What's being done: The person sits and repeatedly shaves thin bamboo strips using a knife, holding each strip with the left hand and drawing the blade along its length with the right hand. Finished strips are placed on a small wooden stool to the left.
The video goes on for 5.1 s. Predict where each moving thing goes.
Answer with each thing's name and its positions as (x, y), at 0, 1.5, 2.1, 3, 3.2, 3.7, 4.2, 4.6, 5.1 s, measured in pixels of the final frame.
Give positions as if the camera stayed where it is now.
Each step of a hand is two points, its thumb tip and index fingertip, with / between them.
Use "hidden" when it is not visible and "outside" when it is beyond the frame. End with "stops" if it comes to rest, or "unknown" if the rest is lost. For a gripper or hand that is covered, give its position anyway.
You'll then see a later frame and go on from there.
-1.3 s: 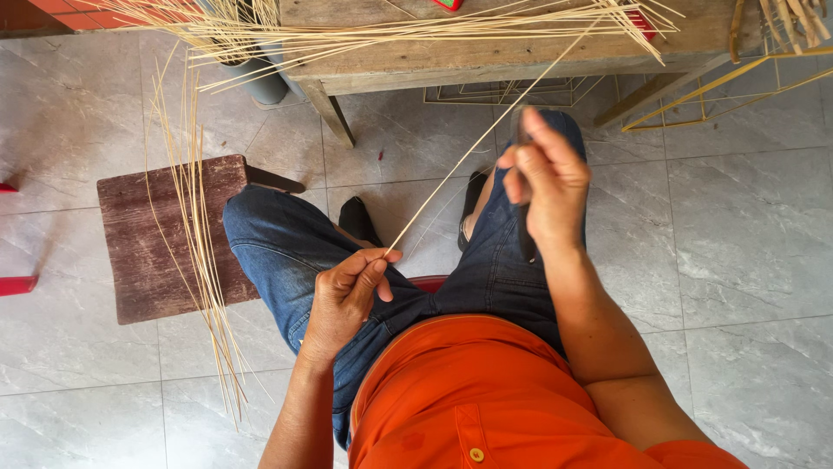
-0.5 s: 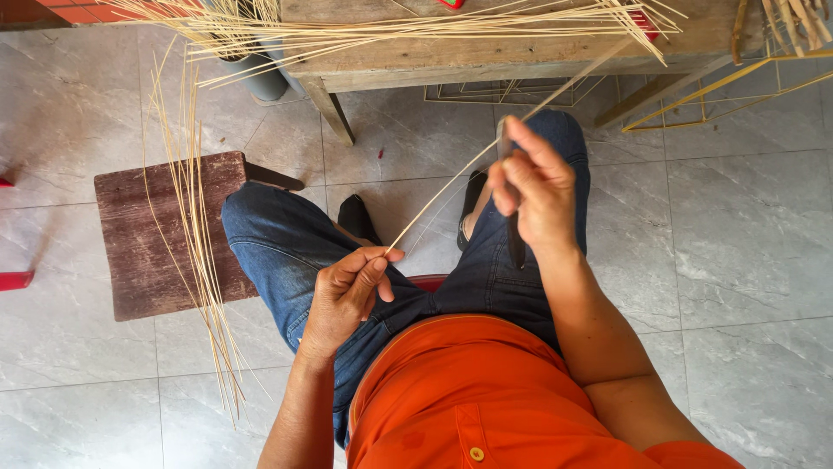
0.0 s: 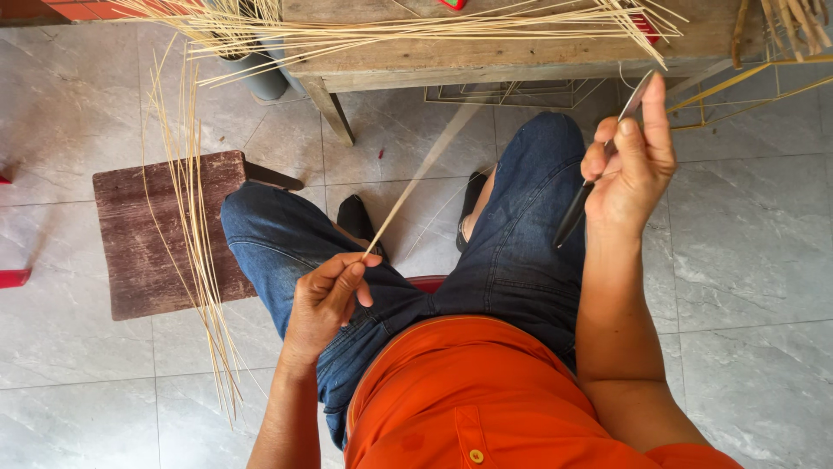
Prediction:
knife with dark handle: (604, 159) (426, 220) (447, 191) (419, 223) (438, 204) (470, 191) (463, 189) (417, 229) (425, 213)
thin bamboo strip: (423, 169) (475, 107) (483, 122) (480, 121) (477, 123) (473, 118) (455, 123) (461, 117) (470, 122)
left hand: (361, 265)/(378, 257) (398, 234)/(410, 221) (400, 237)/(409, 230) (401, 235)/(406, 226) (398, 236)/(401, 226) (401, 240)/(412, 236) (397, 248)/(411, 251) (400, 240)/(411, 241) (395, 242)/(405, 238)
right hand: (618, 118)/(642, 82) (425, 225)/(407, 200) (449, 195)/(433, 177) (426, 232)/(406, 210) (439, 209)/(423, 192) (469, 191)/(451, 153) (458, 183)/(443, 159) (425, 226)/(406, 204) (427, 219)/(412, 200)

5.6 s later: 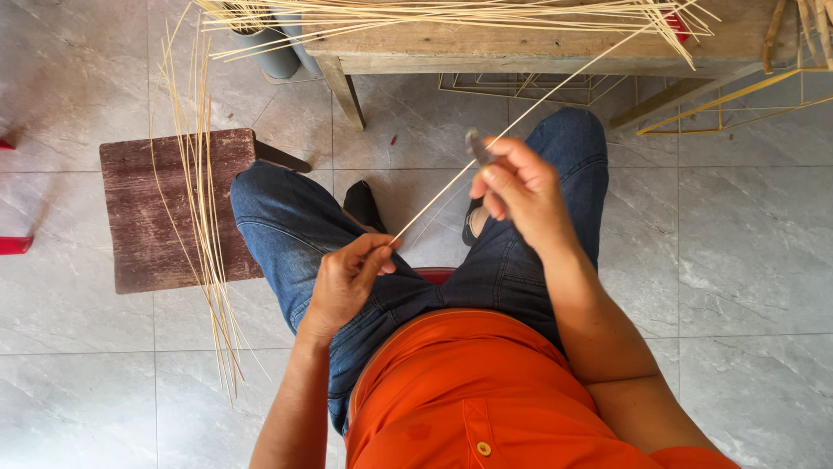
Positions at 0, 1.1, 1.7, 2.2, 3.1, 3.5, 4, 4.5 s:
knife with dark handle: (492, 169) (459, 185) (483, 209) (459, 220) (495, 102) (488, 95) (474, 198) (468, 148)
thin bamboo strip: (513, 125) (497, 116) (441, 86) (153, 216) hidden hidden hidden hidden
thin bamboo strip: (439, 212) (439, 212) (439, 212) (439, 212) (439, 212) (439, 212) (411, 213) (382, 213)
left hand: (390, 248)/(397, 242) (405, 238)/(414, 230) (337, 229)/(338, 223) (203, 306)/(200, 297) (250, 223)/(238, 205) (392, 200)/(383, 182) (384, 214)/(374, 183) (404, 174)/(396, 152)
right hand: (486, 170)/(477, 149) (458, 191)/(445, 173) (467, 185)/(456, 152) (436, 193)/(422, 179) (492, 57)/(480, 45) (492, 48)/(472, 37) (475, 177)/(449, 171) (458, 105)/(434, 91)

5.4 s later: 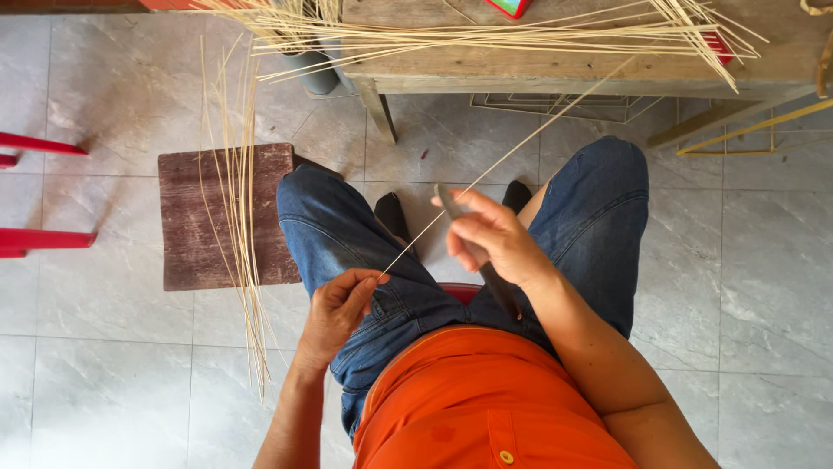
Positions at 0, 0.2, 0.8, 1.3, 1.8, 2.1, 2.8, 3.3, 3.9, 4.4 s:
knife with dark handle: (478, 251) (483, 247) (556, 211) (614, 195) (553, 199) (450, 238) (616, 200) (543, 207) (572, 204) (650, 188)
thin bamboo strip: (488, 172) (534, 149) (510, 186) (514, 198) (436, 163) (524, 137) (506, 199) (437, 159) (526, 177) (396, 145)
left hand: (372, 282)/(386, 280) (372, 281)/(383, 276) (400, 272)/(408, 265) (351, 296)/(361, 291) (353, 267)/(364, 256) (402, 272)/(413, 265) (345, 289)/(354, 279) (367, 256)/(379, 248) (374, 272)/(385, 264) (348, 235)/(362, 223)
right hand: (457, 223)/(435, 201) (460, 222)/(443, 203) (548, 173)/(537, 156) (618, 154)/(615, 134) (562, 194)/(554, 159) (460, 246)/(436, 218) (617, 160)/(611, 137) (548, 213)/(530, 178) (565, 173)/(554, 148) (648, 157)/(639, 128)

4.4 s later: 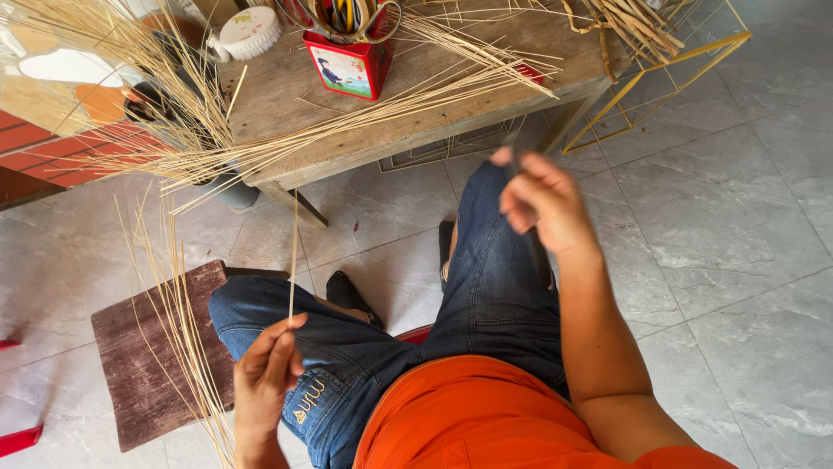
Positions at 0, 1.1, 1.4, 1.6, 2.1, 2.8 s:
knife with dark handle: (527, 202) (388, 282) (396, 271) (435, 266) (506, 224) (451, 248)
thin bamboo strip: (294, 248) (375, 191) (455, 187) (433, 201) (435, 212) (373, 197)
left hand: (288, 337)/(299, 320) (356, 317)/(373, 314) (353, 327)/(356, 314) (341, 327)/(342, 311) (321, 335)/(321, 320) (315, 312)/(316, 296)
right hand: (513, 179)/(497, 158) (389, 284)/(367, 264) (400, 272)/(377, 247) (411, 253)/(392, 228) (487, 187)/(474, 166) (438, 244)/(417, 216)

